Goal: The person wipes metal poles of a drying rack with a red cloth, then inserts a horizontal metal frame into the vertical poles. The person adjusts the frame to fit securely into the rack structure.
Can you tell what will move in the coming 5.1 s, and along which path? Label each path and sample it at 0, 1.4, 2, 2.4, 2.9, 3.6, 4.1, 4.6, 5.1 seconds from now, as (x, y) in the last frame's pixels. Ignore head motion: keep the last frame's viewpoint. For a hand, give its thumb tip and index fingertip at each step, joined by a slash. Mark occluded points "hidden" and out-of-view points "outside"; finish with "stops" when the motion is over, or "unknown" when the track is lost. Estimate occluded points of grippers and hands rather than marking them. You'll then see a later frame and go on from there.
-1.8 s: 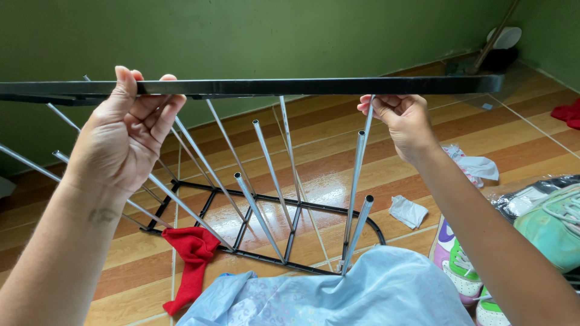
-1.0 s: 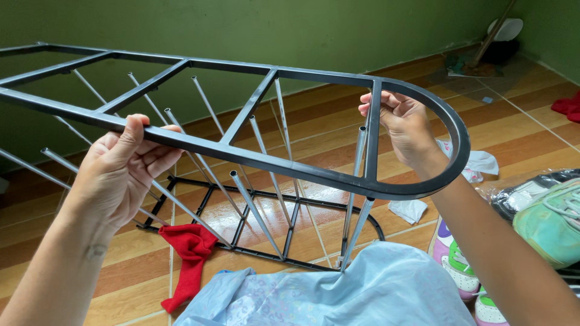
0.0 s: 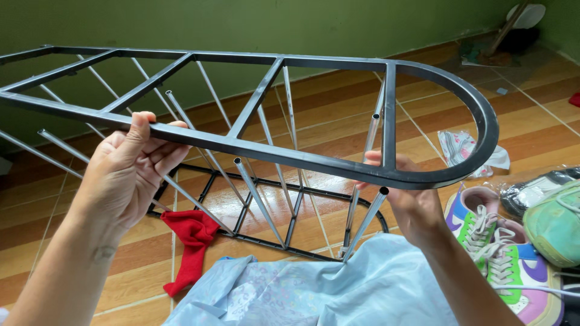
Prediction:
left hand: (139, 116)/(156, 122) (155, 134)/(171, 139) (139, 140)/(162, 141) (209, 167)/(191, 147) (284, 179)/(337, 147) (285, 182)/(332, 155) (286, 176)/(334, 153) (286, 176)/(334, 152) (282, 176)/(330, 148)
right hand: (387, 190)/(375, 159) (381, 202)/(373, 178) (398, 182)/(384, 149) (414, 96)/(414, 73) (375, 79)/(370, 72) (376, 83)/(380, 61) (373, 82)/(373, 72) (398, 106)/(364, 105) (379, 118)/(362, 106)

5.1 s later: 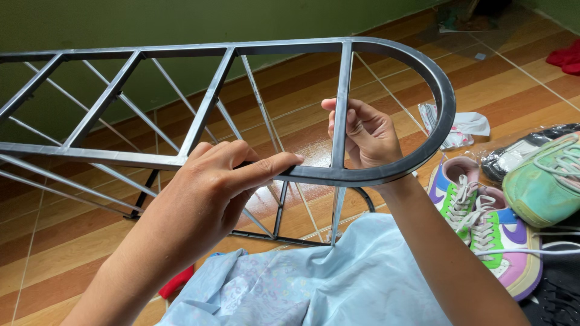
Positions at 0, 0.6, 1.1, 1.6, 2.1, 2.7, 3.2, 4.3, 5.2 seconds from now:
black ladder-shaped rack frame with rounded end: (207, 103) (208, 106) (205, 107) (207, 112) (209, 113) (203, 115) (192, 121) (198, 118) (192, 120)
left hand: (244, 191)/(291, 158) (253, 191)/(294, 163) (251, 191)/(291, 162) (252, 193)/(295, 164) (259, 193)/(305, 162) (257, 194)/(300, 168) (296, 198)/(318, 159) (325, 184)/(332, 166) (319, 191)/(327, 169)
right hand: (345, 117)/(326, 104) (349, 117)/(331, 105) (347, 118)/(329, 105) (351, 123)/(339, 100) (349, 189)/(336, 177) (346, 193)/(332, 179) (334, 192)/(326, 176) (338, 183)/(335, 167) (339, 183)/(333, 164)

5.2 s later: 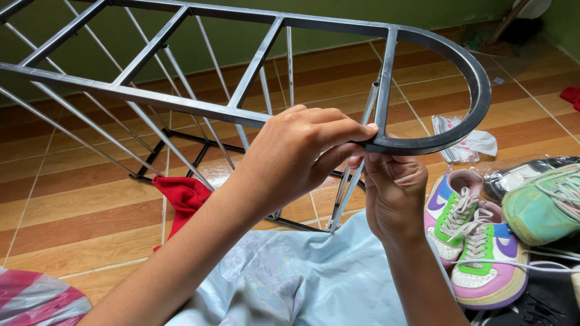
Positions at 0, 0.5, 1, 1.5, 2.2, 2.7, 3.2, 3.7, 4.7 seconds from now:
black ladder-shaped rack frame with rounded end: (255, 65) (250, 66) (247, 64) (249, 64) (251, 62) (248, 66) (236, 69) (248, 62) (241, 67)
left hand: (358, 150)/(370, 131) (350, 153)/(368, 129) (365, 159)/(356, 132) (356, 156)/(353, 136) (361, 155)/(351, 137) (361, 157)/(351, 136) (373, 78)/(359, 51) (384, 39)/(367, 53) (384, 33)/(374, 46)
right hand: (371, 152)/(367, 136) (366, 157)/(368, 139) (398, 110)/(385, 104) (372, 55)/(370, 46) (368, 58)/(366, 46) (368, 49)/(380, 21) (368, 52)/(382, 28) (370, 59)/(382, 35) (381, 69)/(383, 57)

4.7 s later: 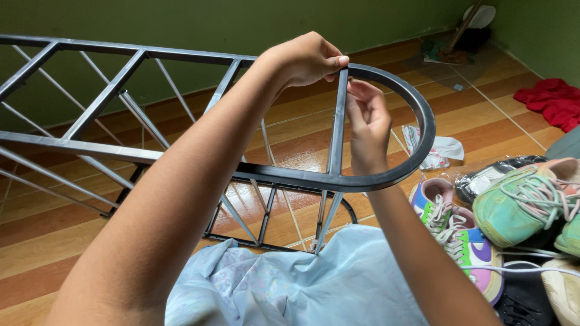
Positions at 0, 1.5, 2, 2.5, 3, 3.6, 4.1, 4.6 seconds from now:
left hand: (350, 61)/(343, 71) (354, 66)/(346, 74) (351, 66)/(339, 81) (350, 67)/(339, 80) (350, 66)/(341, 80) (349, 65)/(337, 81) (348, 66)/(338, 76) (352, 61)/(340, 47)
right hand: (350, 94)/(351, 82) (334, 129)/(326, 131) (340, 129)/(328, 137) (337, 130)/(326, 140) (332, 130)/(319, 126) (341, 102)/(348, 144) (332, 108)/(342, 141) (336, 105)/(341, 146)

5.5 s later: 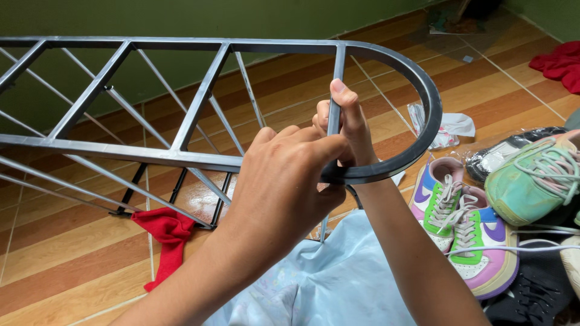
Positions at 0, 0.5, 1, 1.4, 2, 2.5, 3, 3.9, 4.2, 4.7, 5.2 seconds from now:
left hand: (339, 191)/(340, 166) (317, 173)/(329, 164) (338, 175)/(339, 150) (340, 185)/(350, 162) (317, 171)/(330, 157) (333, 185)/(332, 153) (336, 185)/(330, 165) (334, 180)/(324, 165) (333, 180)/(323, 166) (334, 184)/(329, 169) (333, 185)/(327, 172)
right hand: (339, 82)/(338, 127) (345, 80)/(343, 126) (345, 78)/(340, 126) (344, 83)/(341, 127) (340, 81)/(339, 127) (333, 183)/(333, 160) (340, 182)/(342, 177) (345, 198)/(345, 178) (346, 197)/(346, 179) (345, 187)/(348, 172) (343, 187)/(344, 175)

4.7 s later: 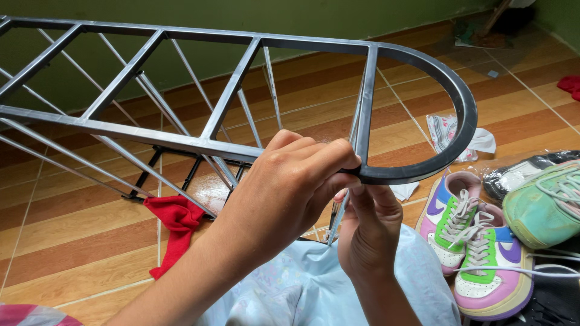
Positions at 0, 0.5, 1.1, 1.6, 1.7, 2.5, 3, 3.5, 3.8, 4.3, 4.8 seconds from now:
left hand: (351, 183)/(348, 168) (350, 184)/(345, 170) (352, 184)/(345, 171) (348, 182)/(345, 168) (349, 184)/(346, 170) (343, 187)/(342, 160) (339, 197)/(353, 160) (338, 197)/(353, 163) (337, 197)/(353, 164) (340, 199)/(356, 165) (340, 202)/(358, 166)
right hand: (358, 189)/(362, 174) (355, 188)/(357, 177) (355, 188)/(358, 175) (357, 187)/(357, 173) (356, 187)/(358, 173) (359, 161)/(346, 159) (407, 148)/(364, 128) (359, 95)/(342, 81) (365, 98)/(342, 91) (396, 37)/(368, 41) (381, 43)/(360, 41)

